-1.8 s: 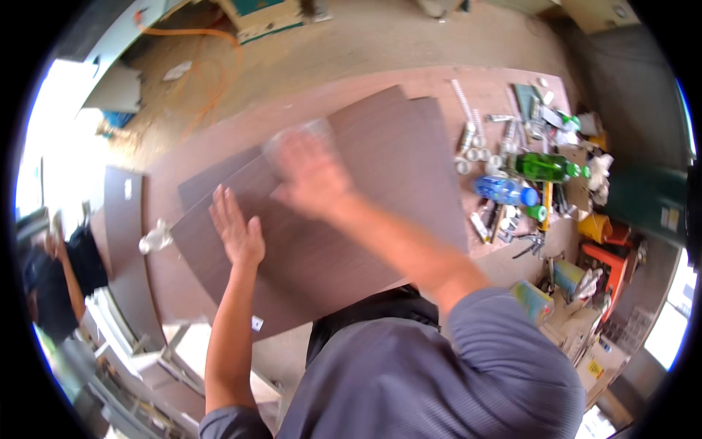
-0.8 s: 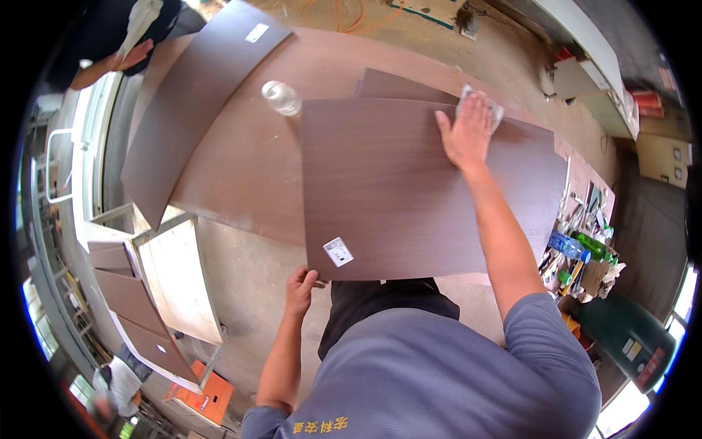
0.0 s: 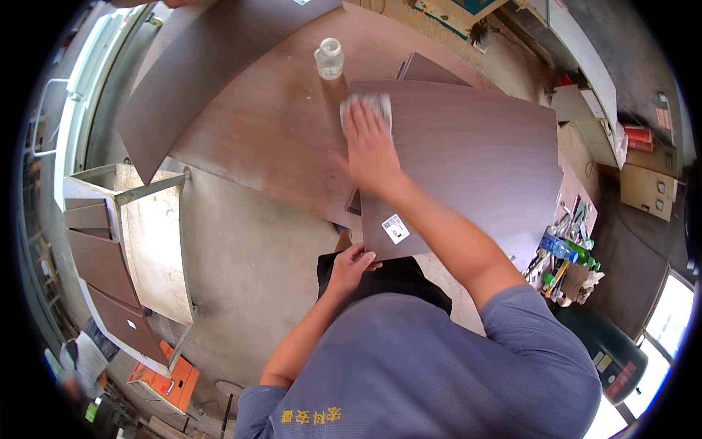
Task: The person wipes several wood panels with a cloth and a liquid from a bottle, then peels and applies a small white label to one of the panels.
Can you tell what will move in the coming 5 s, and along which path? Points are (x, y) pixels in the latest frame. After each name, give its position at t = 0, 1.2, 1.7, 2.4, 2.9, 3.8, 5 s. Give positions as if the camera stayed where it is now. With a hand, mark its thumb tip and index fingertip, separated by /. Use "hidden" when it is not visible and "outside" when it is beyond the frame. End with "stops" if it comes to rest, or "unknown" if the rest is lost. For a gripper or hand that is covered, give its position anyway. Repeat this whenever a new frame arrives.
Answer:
white wiping cloth: (366, 112) (359, 189) (477, 227) (433, 216) (517, 174) (529, 191) (228, 246)
brown wood panel: (455, 165) (458, 175) (461, 174) (469, 172) (423, 160) (428, 185) (182, 310)
left hand: (372, 253)/(375, 245) (319, 224)/(356, 224) (330, 222)/(367, 232) (364, 208)/(370, 209) (331, 229)/(332, 232) (329, 243)/(322, 248) (219, 376)/(218, 364)
right hand: (333, 157)/(351, 109) (338, 238)/(336, 202) (452, 255)/(466, 223) (411, 250)/(430, 215) (491, 180)/(514, 167) (518, 194)/(531, 184) (194, 231)/(213, 229)

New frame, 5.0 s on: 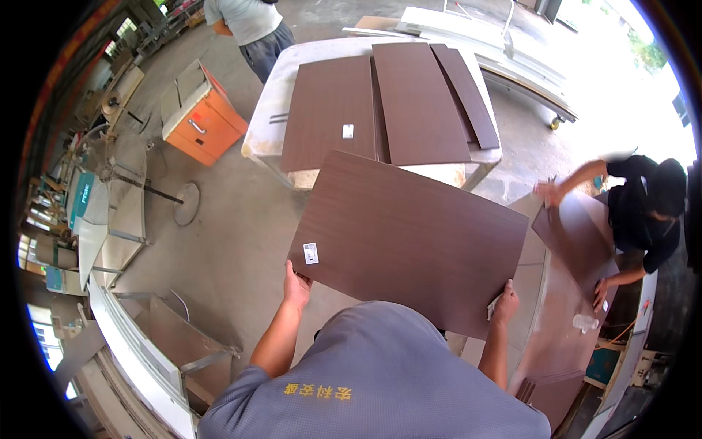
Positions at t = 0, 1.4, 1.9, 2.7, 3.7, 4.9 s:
white wiping cloth: (494, 307) (371, 229) (418, 342) outside outside outside
brown wood panel: (408, 241) (342, 119) (333, 112) hidden hidden hidden
left hand: (287, 260)/(301, 258) (298, 154)/(288, 154) (330, 165)/(317, 152) (498, 407)/(502, 406) outside (536, 411)/(547, 406)
right hand: (510, 281)/(499, 289) (382, 218)/(381, 216) (434, 355)/(434, 338) outside outside outside

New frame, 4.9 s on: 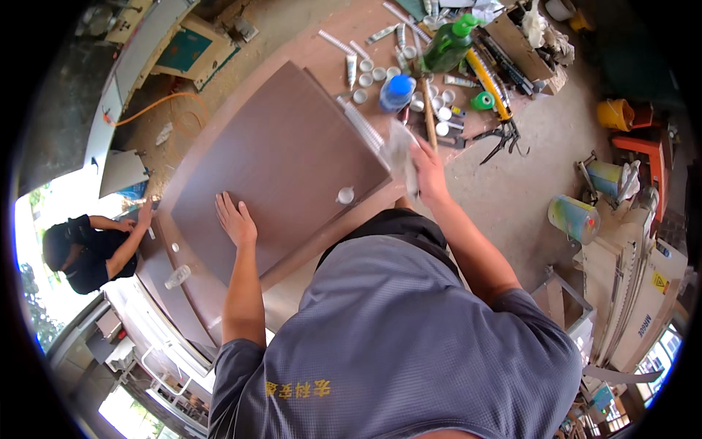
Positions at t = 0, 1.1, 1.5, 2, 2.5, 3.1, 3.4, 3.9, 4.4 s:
white wiping cloth: (401, 154) (290, 72) (282, 105) (245, 121) (268, 102) (185, 192) (196, 226) (238, 275) (258, 272)
brown wood panel: (280, 170) (280, 170) (280, 170) (280, 170) (280, 170) (269, 187) (270, 176) (269, 182) (273, 184)
left hand: (242, 202)/(225, 192) (251, 217)/(231, 202) (257, 219)/(236, 204) (255, 215)/(236, 199) (254, 234)/(236, 217) (259, 281)/(252, 276) (269, 289)/(267, 282) (254, 295)/(265, 282) (234, 296)/(242, 283)
right hand: (410, 147)/(403, 137) (282, 95)/(294, 61) (269, 139)/(266, 106) (228, 151)/(228, 120) (258, 132)/(258, 99) (187, 217)/(174, 191) (212, 253)/(193, 234) (258, 299)/(236, 285) (281, 301)/(258, 285)

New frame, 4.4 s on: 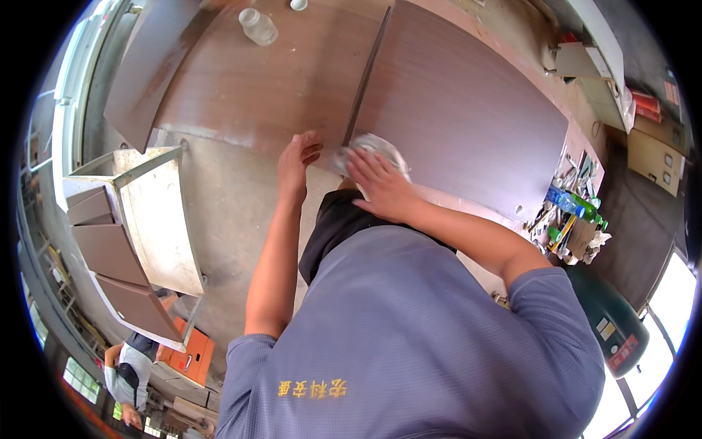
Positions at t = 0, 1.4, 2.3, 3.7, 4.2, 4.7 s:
white wiping cloth: (375, 155) (519, 196) (488, 73) (546, 203) (436, 136) (446, 142)
brown wood panel: (461, 115) (461, 115) (461, 115) (454, 116) (487, 133) (487, 133)
left hand: (293, 134)/(314, 131) (438, 184)/(469, 160) (438, 187)/(462, 169) (505, 39)/(492, 15) (449, 109)/(448, 88) (490, 181)/(501, 169)
right hand: (356, 204)/(353, 163) (491, 203)/(514, 188) (462, 73)/(482, 56) (535, 207)/(546, 193) (407, 152)/(420, 121) (493, 209)/(510, 194)

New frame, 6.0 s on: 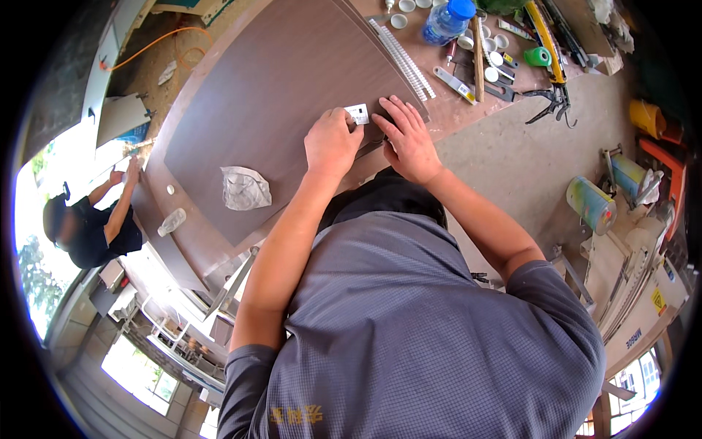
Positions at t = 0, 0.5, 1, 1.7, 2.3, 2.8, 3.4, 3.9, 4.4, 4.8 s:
small white label: (354, 115) (355, 114) (349, 117) (356, 115) (347, 115) (333, 131) (326, 169) (322, 184) (314, 201) (311, 192)
left hand: (357, 127)/(347, 125) (355, 121)/(346, 124) (347, 131)/(344, 127) (346, 123)/(347, 117) (342, 125)/(339, 109) (333, 137)/(328, 107) (323, 169)/(319, 135) (315, 178)/(315, 149) (316, 190)/(287, 170) (314, 187)/(284, 147)
right hand: (391, 141)/(376, 116) (392, 141)/(377, 116) (390, 141)/(375, 119) (385, 131)/(374, 112) (370, 122)/(362, 112) (349, 131)/(343, 129) (338, 164)/(334, 163) (344, 182)/(334, 173) (344, 197)/(331, 182) (333, 186)/(324, 175)

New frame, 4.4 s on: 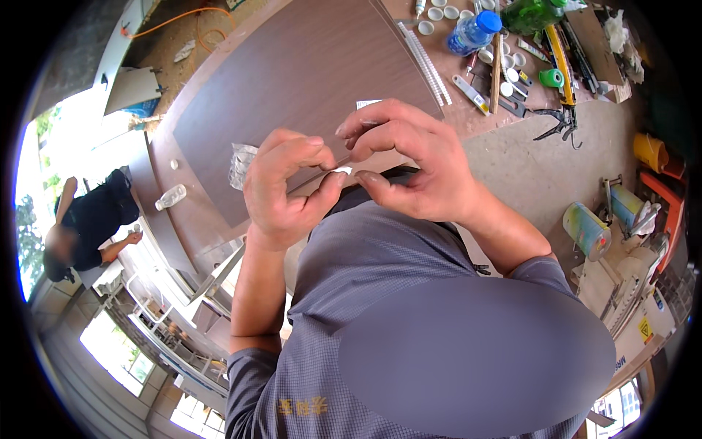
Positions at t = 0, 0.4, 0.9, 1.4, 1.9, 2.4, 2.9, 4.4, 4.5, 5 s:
small white label: (342, 170) (340, 162) (340, 162) (391, 107) (368, 119) stops
left hand: (337, 167)/(319, 136) (336, 164)/(316, 118) (339, 168)/(327, 111) (330, 144)/(323, 121) (351, 129)/(347, 130) (361, 125)/(358, 131) (360, 130)/(351, 138) stops
right hand: (367, 175)/(360, 155) (357, 163)/(353, 148) (358, 158)/(360, 150) (398, 110)/(399, 113) (376, 122)/(384, 121) (375, 124)/(382, 123) stops

